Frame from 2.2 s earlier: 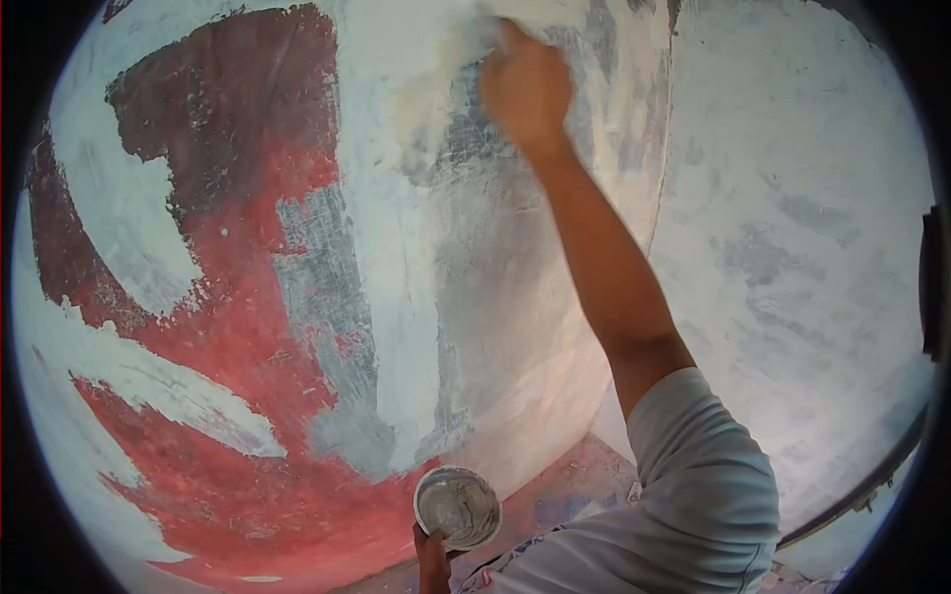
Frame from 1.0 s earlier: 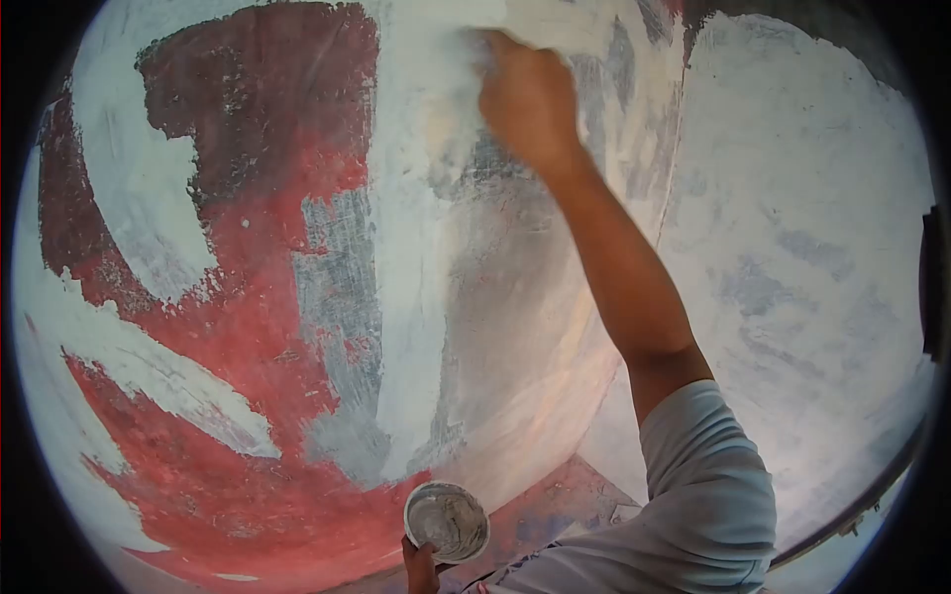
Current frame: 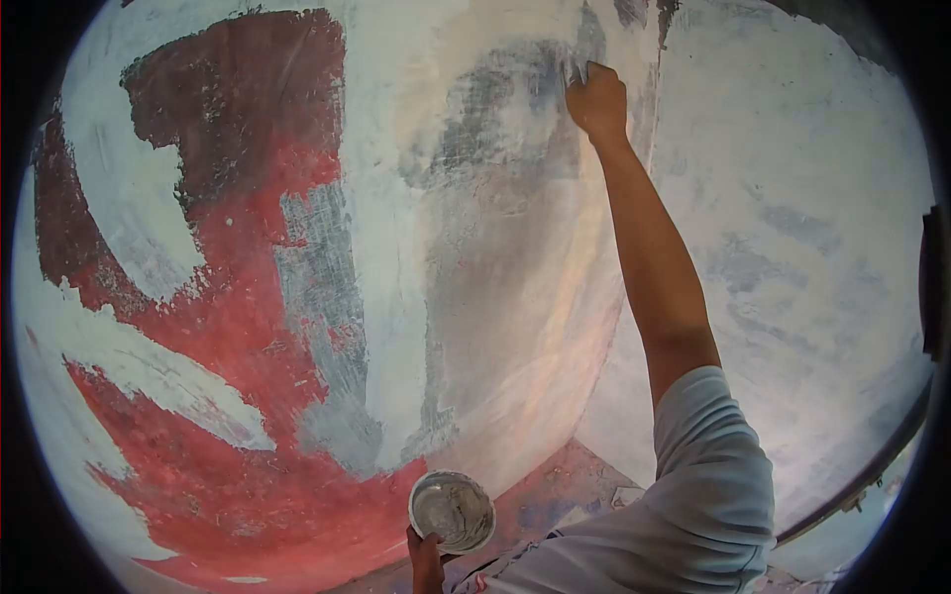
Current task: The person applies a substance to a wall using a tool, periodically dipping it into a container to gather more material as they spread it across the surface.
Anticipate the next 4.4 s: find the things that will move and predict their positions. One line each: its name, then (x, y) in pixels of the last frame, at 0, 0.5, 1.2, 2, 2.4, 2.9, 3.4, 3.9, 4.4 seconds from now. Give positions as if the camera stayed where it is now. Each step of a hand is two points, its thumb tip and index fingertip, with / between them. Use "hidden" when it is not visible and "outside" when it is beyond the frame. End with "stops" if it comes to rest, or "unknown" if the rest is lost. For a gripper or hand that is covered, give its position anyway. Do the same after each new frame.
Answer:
small flat putty scraper: (575, 71) (512, 68) (431, 91) (444, 34) (439, 85) outside (387, 175) (411, 160) (430, 134)
right hand: (566, 76)/(571, 74) (512, 80)/(517, 81) (482, 111)/(433, 72) (469, 53)/(459, 27) (446, 95)/(451, 89) (480, 7)/outside (420, 170)/(383, 155) (435, 160)/(400, 140) (468, 142)/(435, 118)

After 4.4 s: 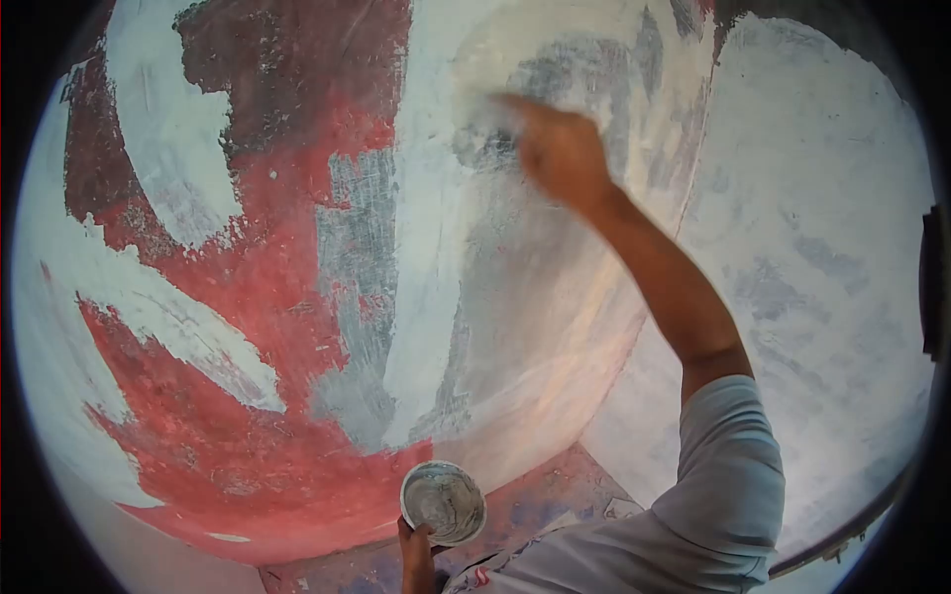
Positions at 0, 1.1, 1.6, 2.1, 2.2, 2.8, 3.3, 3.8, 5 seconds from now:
round white putty container: (443, 503) (441, 503) (449, 503) (457, 502) (461, 502) (493, 481) (525, 482) hidden (503, 503)
small flat putty scraper: (489, 114) (440, 138) (542, 15) (603, 33) (560, 41) (552, 416) (552, 475) (532, 484) (534, 476)
right hand: (525, 128)/(496, 99) (472, 138)/(437, 122) (556, 33)/(545, 6) (607, 36)/(593, 8) (578, 57)/(562, 33) (558, 420)/(557, 418) (562, 477)/(560, 471) (545, 498)/(538, 494) (544, 477)/(535, 470)

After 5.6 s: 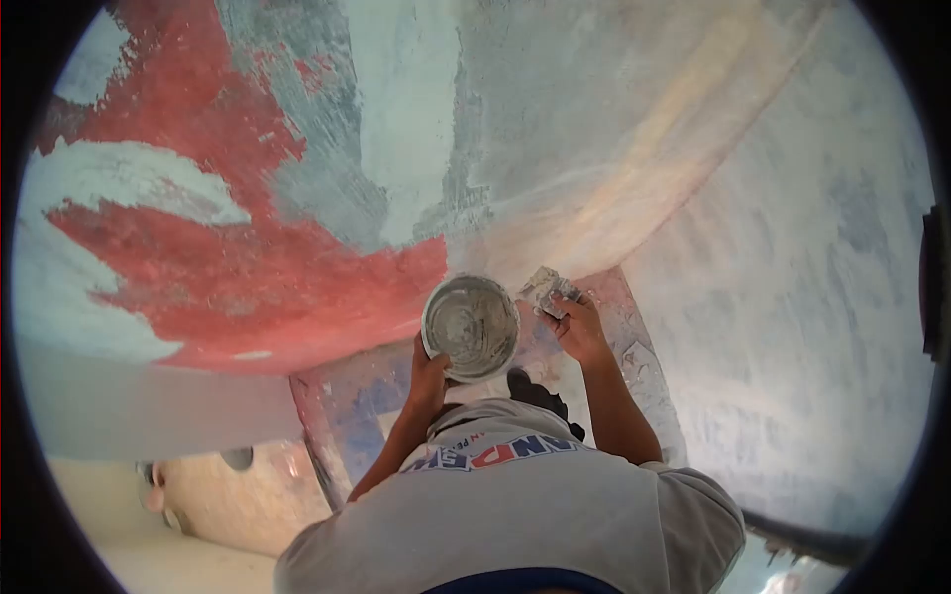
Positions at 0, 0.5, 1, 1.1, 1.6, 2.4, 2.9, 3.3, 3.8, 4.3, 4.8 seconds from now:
round white putty container: (471, 327) (408, 344) (399, 346) (409, 335) (440, 319) (415, 347) (373, 358) (327, 365) (352, 353) (350, 357) (345, 361)
small flat putty scraper: (548, 291) (458, 310) (455, 306) (472, 285) (576, 195) (511, 223) (492, 202) (432, 219) (494, 221) (349, 256) (422, 230)
left hand: (449, 361)/(439, 327) (367, 337)/(367, 300) (375, 318)/(380, 280) (397, 305)/(401, 265) (419, 259)/(419, 214) (381, 370)/(385, 336) (340, 383)/(345, 349) (299, 389)/(303, 354) (320, 377)/(327, 344) (319, 378)/(324, 345) (314, 385)/(319, 352)
right hand: (556, 303)/(555, 294) (461, 311)/(461, 303) (459, 308)/(460, 297) (478, 289)/(477, 281) (576, 206)/(578, 191) (506, 233)/(512, 224) (493, 219)/(499, 197) (429, 243)/(442, 211) (485, 233)/(493, 226) (377, 277)/(372, 247) (420, 254)/(431, 224)

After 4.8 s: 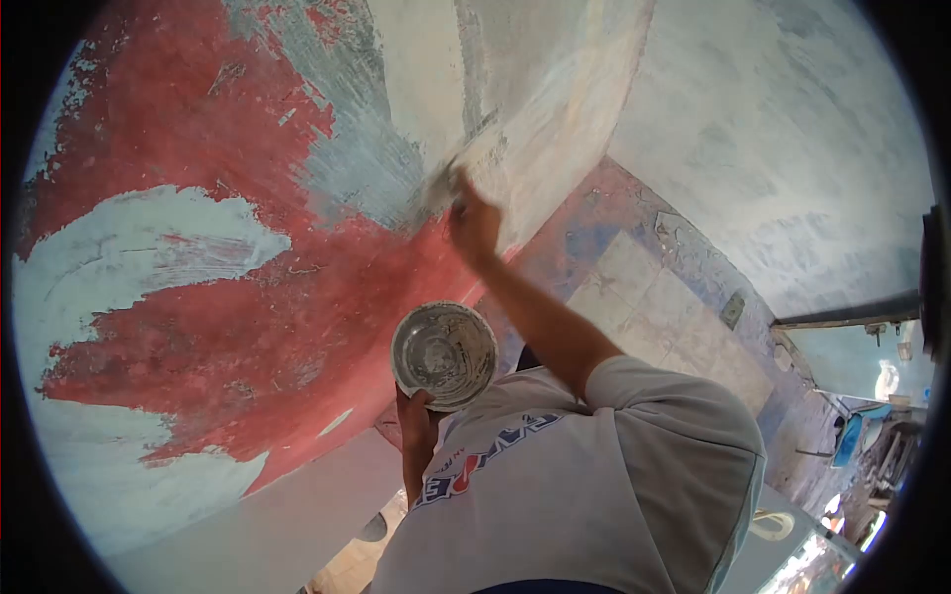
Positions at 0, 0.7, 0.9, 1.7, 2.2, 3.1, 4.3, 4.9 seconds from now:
round white putty container: (444, 355) (433, 358) (432, 355) (422, 349) (418, 370) (433, 351) (428, 352) (440, 340)
small flat putty scraper: (453, 181) (439, 213) (406, 255) (435, 249) (416, 229) (474, 208) (497, 119) (517, 111)
left hand: (429, 397)/(413, 363) (423, 398)/(407, 366) (421, 395)/(403, 365) (412, 394)/(393, 364) (410, 414)/(392, 381) (423, 395)/(406, 362) (418, 397)/(401, 365) (428, 384)/(412, 352)
right hand: (463, 205)/(460, 170) (451, 229)/(442, 202) (436, 257)/(423, 236) (444, 257)/(435, 244) (424, 249)/(423, 215) (474, 218)/(472, 204) (494, 136)/(494, 123) (519, 127)/(519, 117)

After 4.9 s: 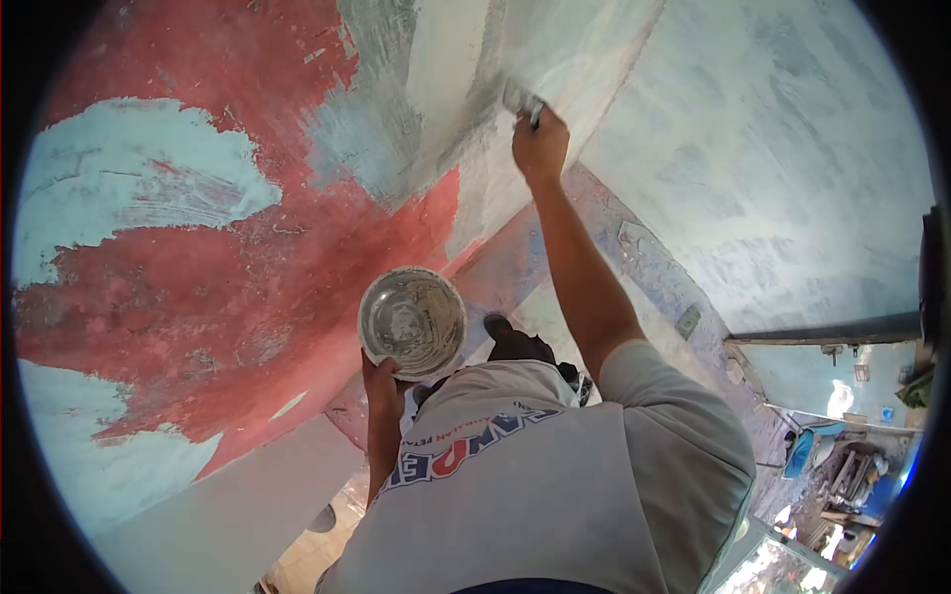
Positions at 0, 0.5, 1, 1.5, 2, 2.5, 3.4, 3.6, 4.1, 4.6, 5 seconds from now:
round white putty container: (412, 322) (401, 329) (406, 336) (403, 328) (391, 345) (388, 345) (390, 333) (391, 337) (398, 322) (399, 327) (399, 320)
small flat putty scraper: (520, 101) (371, 222) (498, 112) (447, 166) (371, 230) (377, 213) (445, 184) (520, 114) (423, 204) (502, 84) (409, 201)
left hand: (397, 366)/(381, 332) (390, 367)/(373, 334) (392, 378)/(375, 345) (387, 373)/(372, 339) (378, 384)/(363, 352) (378, 385)/(362, 353) (376, 379)/(359, 342) (380, 380)/(366, 346) (384, 367)/(368, 333) (385, 371)/(370, 337) (385, 364)/(365, 327)
right hand: (519, 116)/(520, 107) (402, 229)/(386, 191) (497, 127)/(500, 105) (442, 183)/(440, 157) (388, 243)/(383, 216) (393, 222)/(380, 184) (448, 204)/(442, 181) (518, 129)/(520, 117) (432, 219)/(427, 194) (497, 99)/(505, 73) (417, 209)/(408, 187)

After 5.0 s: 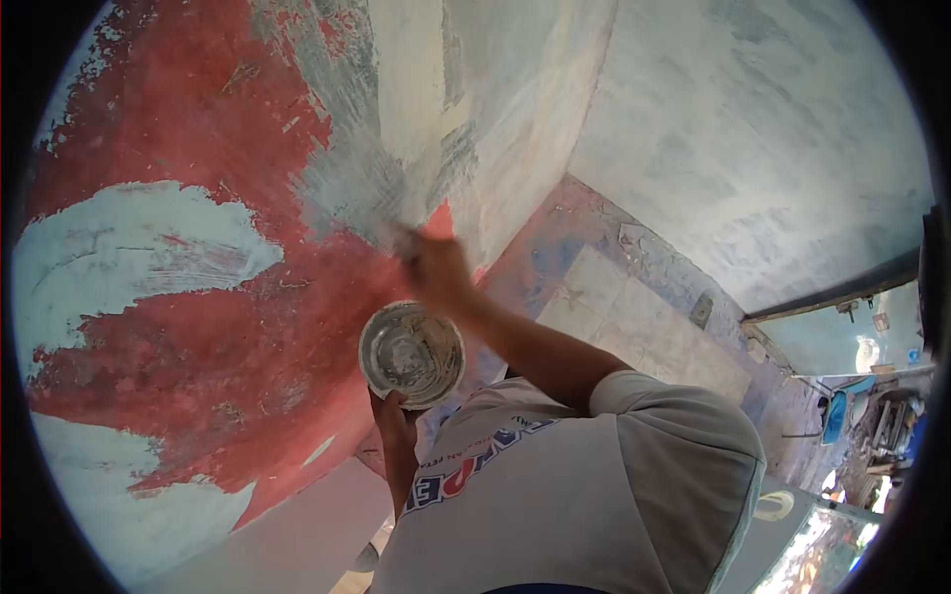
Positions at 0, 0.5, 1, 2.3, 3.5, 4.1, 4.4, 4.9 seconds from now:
small flat putty scraper: (401, 242) (431, 154) (497, 113) (439, 173) (399, 210) (472, 144) (354, 292) (463, 167)
right hand: (410, 249)/(399, 229) (440, 171)/(432, 147) (496, 123)/(496, 121) (444, 195)/(441, 185) (410, 237)/(398, 194) (472, 168)/(470, 150) (391, 292)/(368, 253) (462, 190)/(462, 163)

